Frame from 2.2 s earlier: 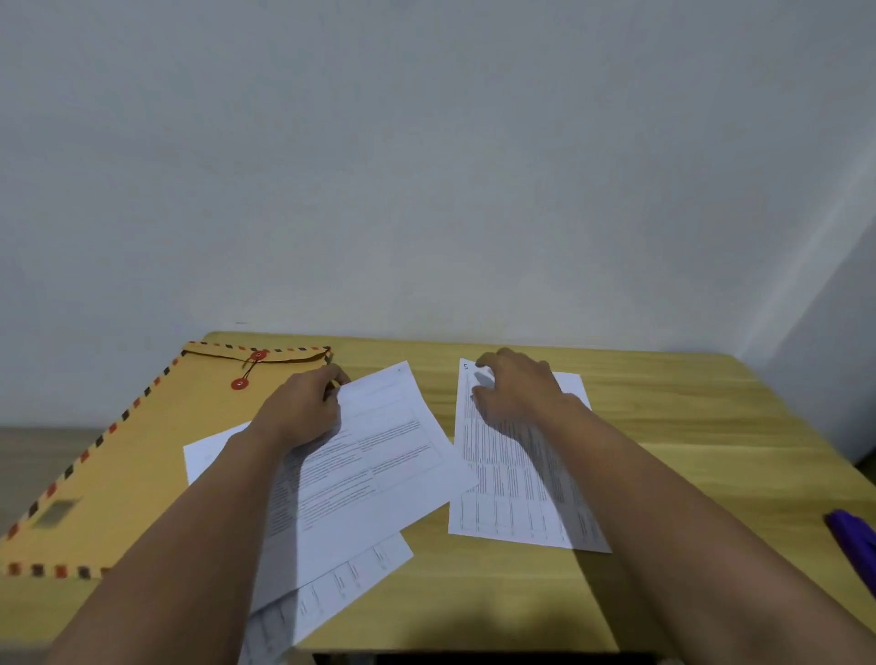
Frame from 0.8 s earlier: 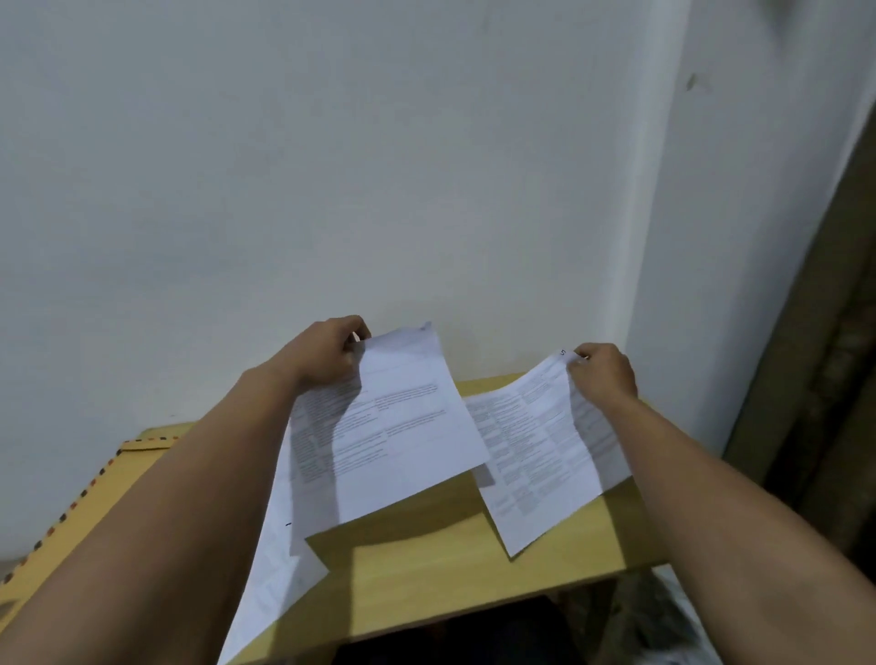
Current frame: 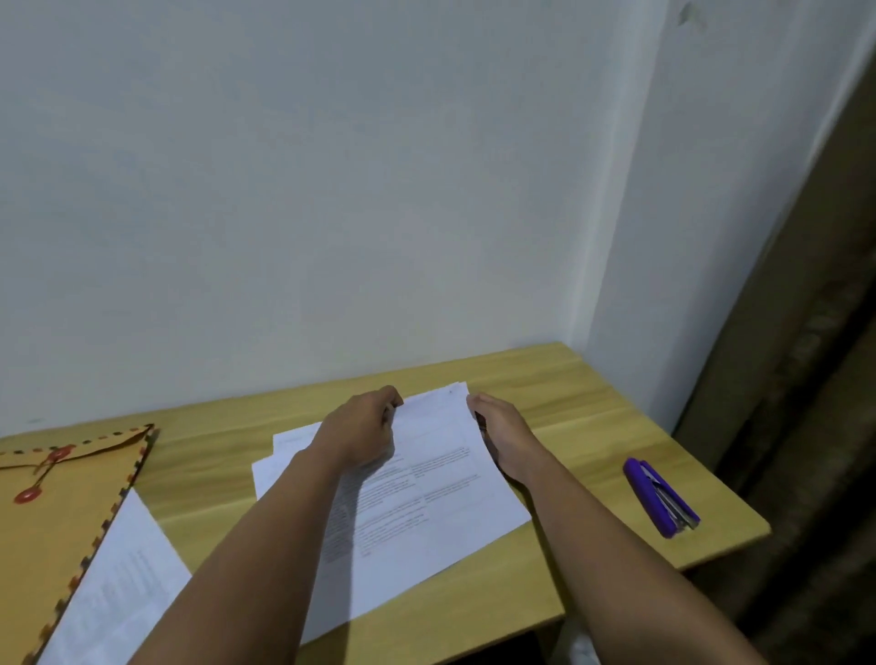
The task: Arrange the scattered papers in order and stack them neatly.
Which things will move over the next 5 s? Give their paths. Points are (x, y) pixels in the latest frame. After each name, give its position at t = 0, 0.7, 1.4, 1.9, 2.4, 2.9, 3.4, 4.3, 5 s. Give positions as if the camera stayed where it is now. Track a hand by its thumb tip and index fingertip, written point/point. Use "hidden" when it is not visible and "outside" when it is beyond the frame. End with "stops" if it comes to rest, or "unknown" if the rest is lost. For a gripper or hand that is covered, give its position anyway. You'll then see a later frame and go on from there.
stack of white printed papers: (387, 496) (386, 496) (382, 494) (378, 489) (372, 486) (360, 495) (351, 499) (341, 495) (343, 490)
left hand: (382, 414)/(399, 405) (378, 412)/(384, 411) (379, 408)/(383, 408) (373, 413)/(380, 411) (369, 404)/(385, 394) (373, 405)/(391, 396) (374, 407)/(380, 404) (360, 406)/(366, 415) (351, 402)/(371, 406)
right hand: (463, 408)/(463, 416) (454, 411)/(441, 410) (457, 413)/(440, 406) (455, 417)/(439, 407) (453, 424)/(439, 400) (442, 421)/(446, 379) (443, 440)/(427, 399) (447, 435)/(420, 405) (446, 431)/(429, 402)

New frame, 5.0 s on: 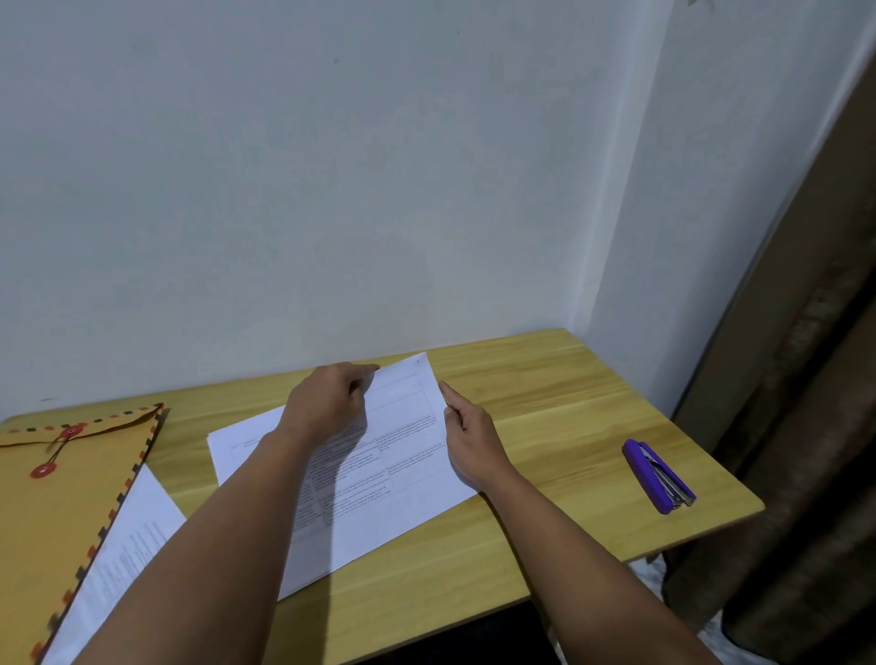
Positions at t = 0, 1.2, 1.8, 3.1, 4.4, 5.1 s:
stack of white printed papers: (349, 466) (300, 451) outside (292, 471) (375, 493) (370, 489)
white printed sheet: (120, 562) (120, 562) (120, 562) (431, 433) hidden hidden
left hand: (356, 382)/(376, 386) (300, 360)/(327, 346) outside (276, 386)/(298, 379) (366, 404)/(397, 384) (376, 395)/(392, 389)
right hand: (449, 411)/(433, 383) (420, 392)/(397, 366) (197, 443)/(136, 440) (458, 391)/(471, 375) (462, 394)/(453, 400) (458, 398)/(442, 401)

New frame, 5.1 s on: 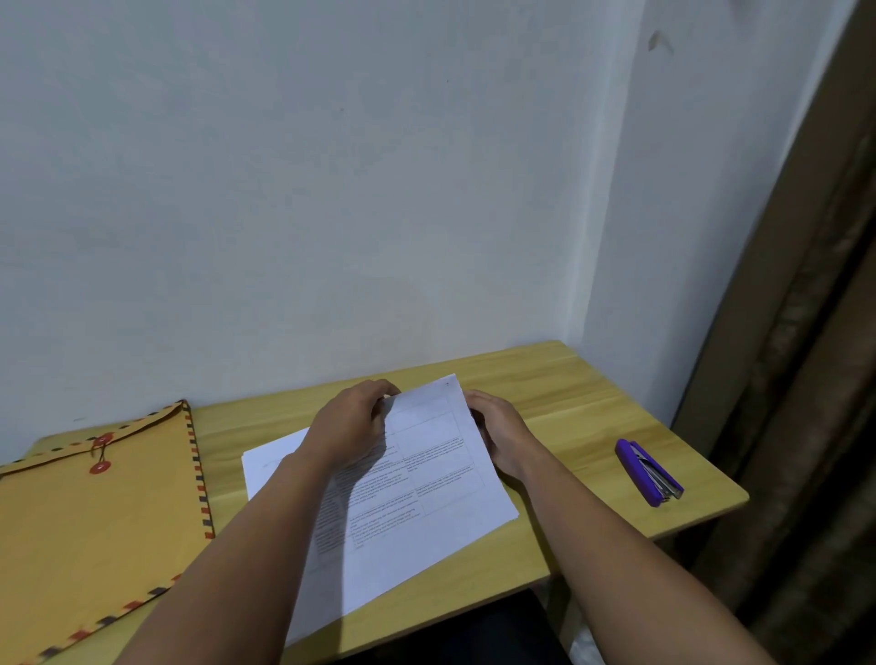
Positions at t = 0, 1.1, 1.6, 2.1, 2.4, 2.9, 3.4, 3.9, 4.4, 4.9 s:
stack of white printed papers: (379, 491) (371, 481) (367, 495) (357, 496) (365, 496) (371, 510) (369, 494) (360, 482) stops
left hand: (383, 403)/(397, 397) (369, 404)/(374, 399) (362, 424)/(389, 411) (375, 410)/(386, 411) (380, 417)/(401, 399) (389, 424)/(404, 409) (368, 425)/(386, 414) (365, 405)/(380, 394) (359, 405)/(371, 395) (342, 432)/(364, 413)
right hand: (459, 404)/(444, 408) (455, 417)/(450, 388) (451, 429)/(433, 395) (445, 431)/(425, 396) (440, 425)/(433, 389) (447, 418)/(424, 404) (448, 416)/(439, 386) (441, 426)/(420, 393) (453, 425)/(436, 391) (453, 433)/(446, 407)

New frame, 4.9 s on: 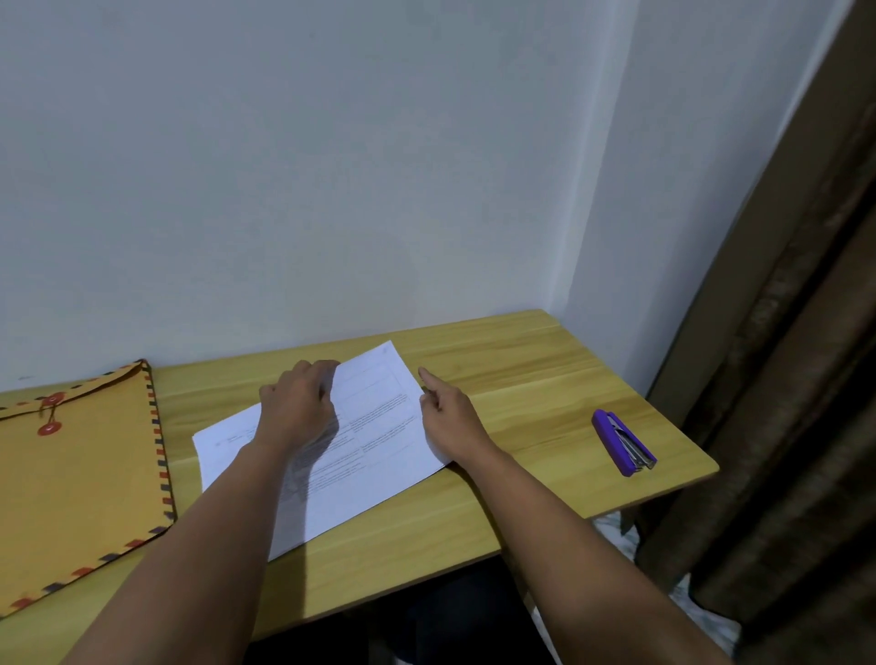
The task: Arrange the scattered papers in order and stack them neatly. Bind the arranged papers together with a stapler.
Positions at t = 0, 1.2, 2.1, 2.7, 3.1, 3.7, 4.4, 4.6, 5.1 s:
stack of white printed papers: (330, 443) (335, 462) (339, 456) (342, 456) (340, 456) (340, 459) (337, 453) (340, 455) (357, 447)
purple stapler: (623, 441) (538, 414) (458, 383) (437, 377) (430, 375) (431, 377) (472, 372) (518, 383) (527, 389)
left hand: (312, 397)/(336, 378) (338, 416)/(349, 395) (346, 410)/(357, 386) (345, 408)/(357, 387) (344, 409)/(357, 387) (346, 410)/(357, 388) (346, 409)/(358, 389) (348, 412)/(356, 395) (363, 409)/(366, 398)
right hand: (428, 400)/(422, 373) (528, 399)/(536, 400) (437, 406)/(449, 387) (415, 399)/(426, 382) (411, 394)/(418, 379) (412, 393)/(423, 383) (451, 389)/(468, 375) (496, 391)/(526, 393) (423, 396)/(433, 393)

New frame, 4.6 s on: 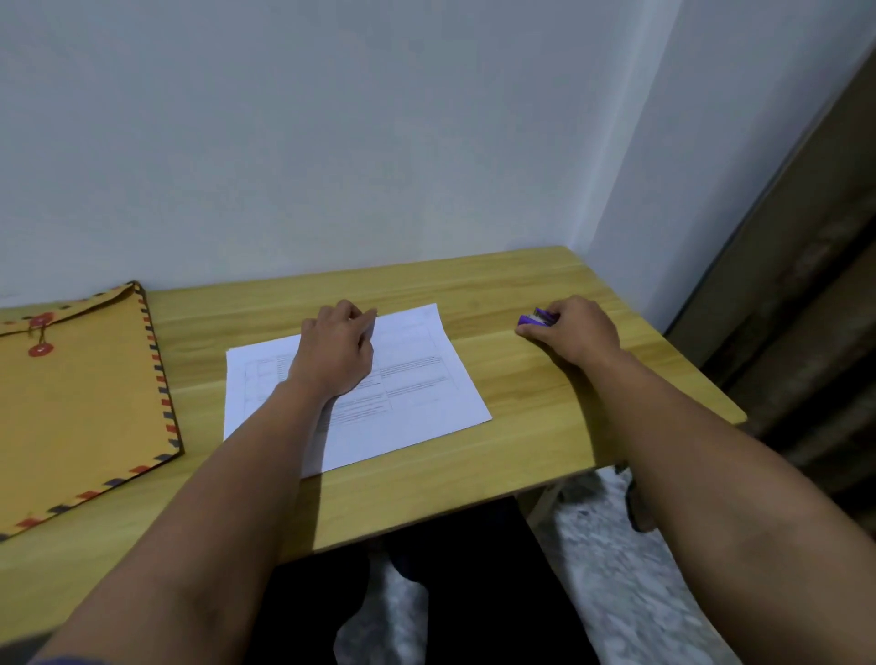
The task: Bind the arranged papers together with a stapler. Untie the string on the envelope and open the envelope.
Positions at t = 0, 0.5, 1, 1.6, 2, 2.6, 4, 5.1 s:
stack of white printed papers: (352, 389) (372, 385) stops
yellow string-tie envelope: (63, 404) (63, 404) (63, 404) (78, 413) (127, 461) (158, 475) (140, 477) (147, 478)
left hand: (359, 345)/(366, 328) (374, 343)/(377, 332) (191, 327)/(190, 318) outside (30, 430)/(25, 412) (18, 387)/(13, 356) stops
right hand: (517, 330)/(547, 334) (440, 332)/(450, 329) (326, 326)/(337, 312) (72, 389)/(104, 361) (143, 381)/(167, 389) (83, 355)/(85, 357) (111, 368)/(112, 356) (18, 291)/(26, 296)

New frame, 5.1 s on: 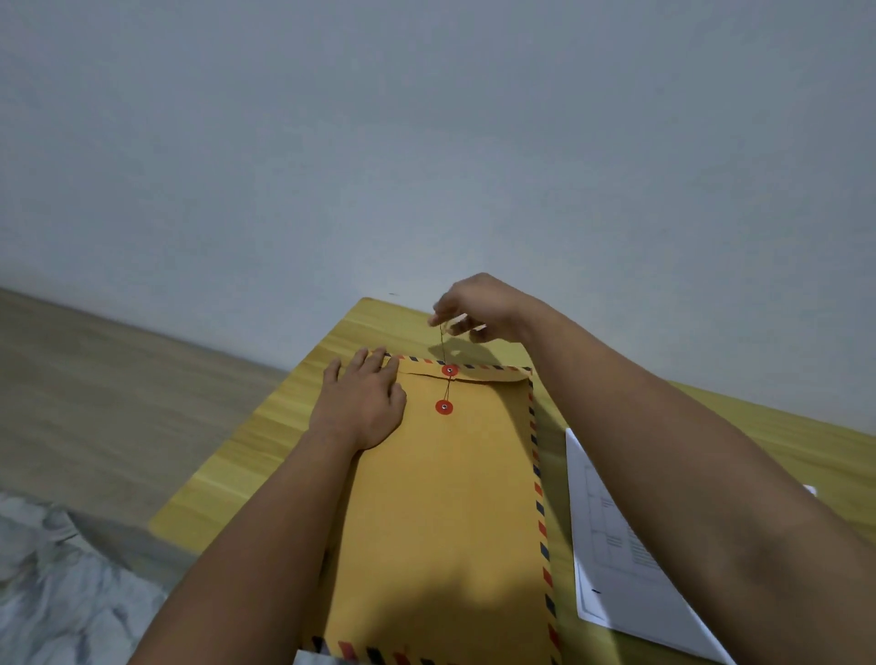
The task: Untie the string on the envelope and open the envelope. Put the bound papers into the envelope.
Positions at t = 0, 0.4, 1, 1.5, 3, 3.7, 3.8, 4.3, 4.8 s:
stack of white printed papers: (698, 555) (698, 555) (698, 555) (698, 555) (698, 555) (698, 555) (698, 555) (698, 555) (687, 539)
yellow string-tie envelope: (438, 503) (438, 502) (438, 502) (433, 500) (407, 518) (416, 448) (420, 452) (413, 452) (377, 440)
left hand: (398, 381)/(395, 352) (397, 380)/(396, 352) (397, 381)/(396, 353) (396, 380)/(395, 352) (456, 398)/(446, 390) (603, 473)/(534, 410) (606, 480)/(544, 409) (560, 459)/(562, 449) (515, 444)/(522, 432)
right hand: (441, 311)/(441, 316) (438, 369)/(453, 348) (441, 327)/(442, 329) (466, 344)/(477, 352) (505, 423)/(506, 382) (603, 463)/(603, 423) (607, 468)/(608, 426) (709, 489)/(732, 463) (740, 537)/(858, 533)

